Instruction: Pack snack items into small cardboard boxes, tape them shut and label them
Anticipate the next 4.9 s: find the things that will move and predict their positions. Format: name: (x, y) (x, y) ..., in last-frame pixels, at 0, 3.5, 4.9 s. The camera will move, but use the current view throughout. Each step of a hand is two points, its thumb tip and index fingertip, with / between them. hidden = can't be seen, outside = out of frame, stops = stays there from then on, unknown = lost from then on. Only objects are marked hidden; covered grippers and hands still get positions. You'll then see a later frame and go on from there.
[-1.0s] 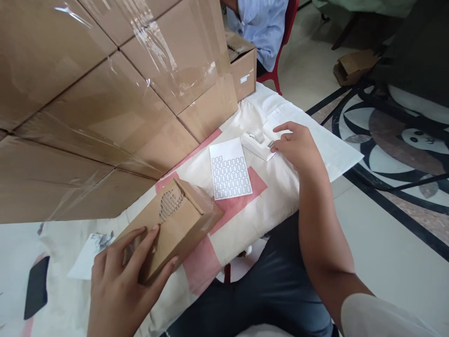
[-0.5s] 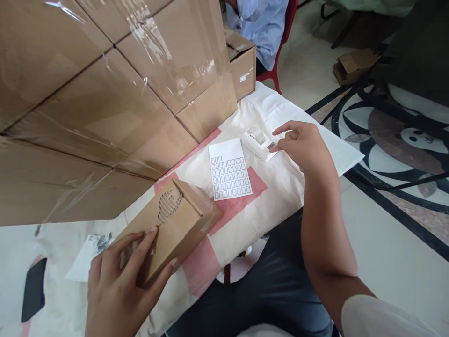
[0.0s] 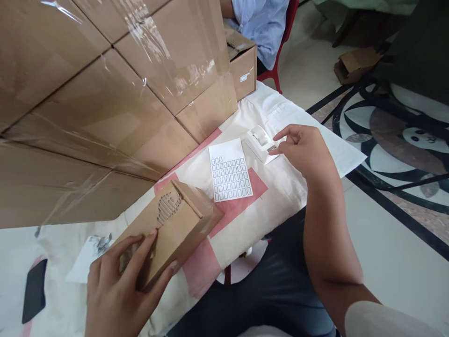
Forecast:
brown cardboard box with torn patch: (168, 229) hidden (139, 248)
strip of clear tape: hidden (279, 168) (134, 268)
right hand: (278, 150)/(276, 145) (272, 165)/(285, 169) (125, 284)/(155, 267)

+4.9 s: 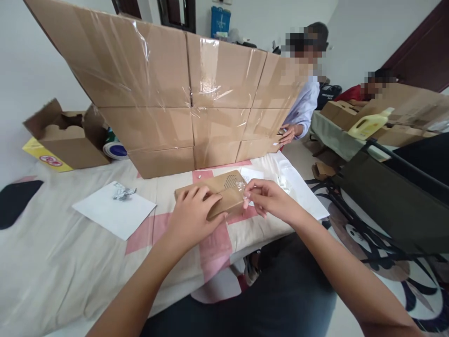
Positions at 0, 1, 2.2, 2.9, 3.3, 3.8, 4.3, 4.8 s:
strip of clear tape: (243, 192) (226, 176) (230, 183) (232, 182) (229, 181) (228, 182) (205, 186) (209, 195)
left hand: (222, 210)/(220, 201) (222, 173)/(222, 176) (226, 175)/(224, 180) (224, 175)/(223, 179) (222, 174)/(219, 179) (218, 173)/(217, 179) (205, 178)/(200, 183) (207, 187)/(203, 193)
right hand: (243, 194)/(249, 198) (235, 192)/(233, 181) (230, 195)/(231, 187) (241, 193)/(237, 194) (240, 192)/(239, 195) (237, 194)/(234, 196) (237, 194)/(226, 183) (237, 195)/(225, 184)

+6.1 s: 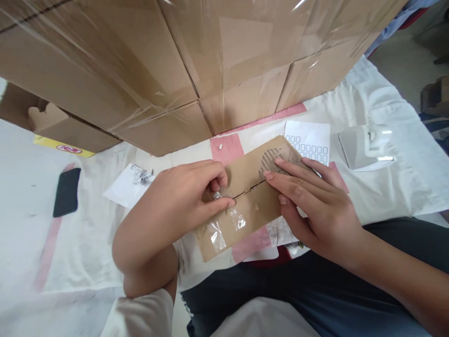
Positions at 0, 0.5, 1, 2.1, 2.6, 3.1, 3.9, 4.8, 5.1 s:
brown cardboard box with torn patch: (242, 197) (241, 198) (242, 197) (242, 196) (242, 194) (245, 193) (231, 174) (224, 176) (224, 176)
strip of clear tape: (234, 213) (233, 213) (234, 212) (229, 203) (199, 182) stops
sheet of blue-bordered labels: (309, 142) (309, 142) (309, 142) (309, 142) (309, 142) (309, 142) (307, 157) (342, 190) (353, 199)
left hand: (229, 199)/(216, 194) (229, 198)/(215, 192) (229, 198)/(219, 179) (246, 216)/(229, 177) (248, 198)/(230, 179) (247, 206)/(240, 154) (227, 201)/(234, 140) (315, 234)/(317, 196) (294, 219)/(328, 206)
right hand: (285, 194)/(264, 184) (285, 194)/(262, 183) (285, 194)/(263, 182) (285, 196)/(262, 182) (282, 193)/(261, 186) (328, 140)/(329, 131) (298, 158)/(295, 154) (325, 208)/(317, 196) (337, 182)/(320, 178)

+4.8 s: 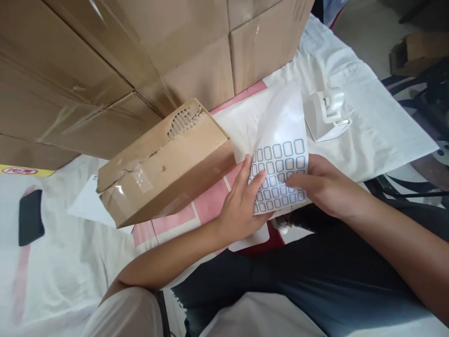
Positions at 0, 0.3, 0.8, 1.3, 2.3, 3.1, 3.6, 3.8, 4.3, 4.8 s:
sheet of blue-bordered labels: (281, 159) (294, 166) (272, 171) (275, 177) (276, 170) (269, 179) (268, 184) (268, 184) (268, 184) (285, 145)
left hand: (279, 211)/(266, 171) (260, 200)/(282, 180) (280, 217)/(268, 166) (284, 231)/(272, 166) (276, 209)/(276, 176) (264, 198)/(255, 166) (258, 196)/(252, 188) (256, 194)/(252, 190) (245, 183)/(249, 189) (237, 174)/(243, 178)
right hand: (279, 182)/(271, 171) (287, 153)/(276, 153) (269, 164)/(266, 162) (274, 180)/(269, 171) (277, 157)/(269, 157) (261, 189)/(257, 171) (260, 198)/(263, 191) (259, 199)/(263, 192) (258, 197)/(263, 189) (282, 144)/(281, 137)

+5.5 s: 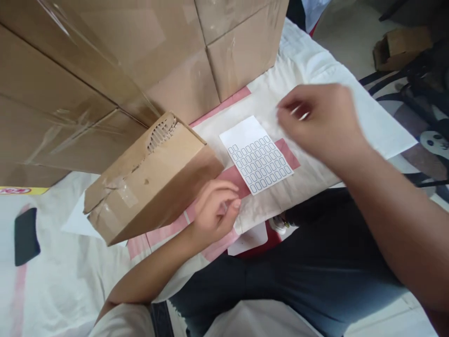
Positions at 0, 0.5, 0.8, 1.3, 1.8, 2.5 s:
brown cardboard box with torn patch: (151, 180) (164, 164) (164, 161) (163, 158) (163, 155) (169, 147)
small label sticker: (278, 110) (230, 138) (214, 149) (213, 163) stops
left hand: (236, 200)/(236, 198) (175, 196)/(177, 150) (175, 193)/(178, 149) (178, 193)/(179, 149) (176, 190)/(179, 148) (177, 187)/(182, 146)
right hand: (281, 111)/(275, 118) (236, 144)/(228, 142) (227, 157)/(217, 158) (226, 191)/(226, 199) (219, 178)/(224, 184) (222, 190)/(222, 194)

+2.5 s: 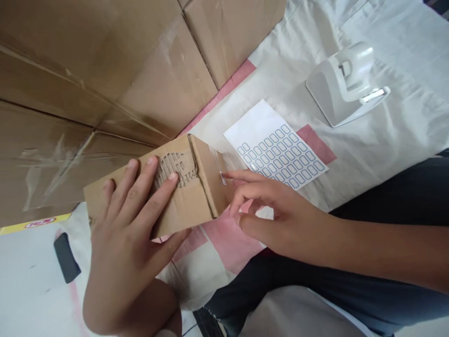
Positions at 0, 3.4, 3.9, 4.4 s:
brown cardboard box with torn patch: (160, 187) outside stops
small label sticker: (222, 178) outside stops
open brown cardboard box: (34, 213) (190, 262) (187, 243) hidden
yellow snack box: (35, 223) (130, 230) hidden hidden
left hand: (185, 219)/(178, 174) (117, 269)/(125, 238) outside unknown
right hand: (240, 218)/(242, 230) outside (231, 294)/(229, 295) unknown

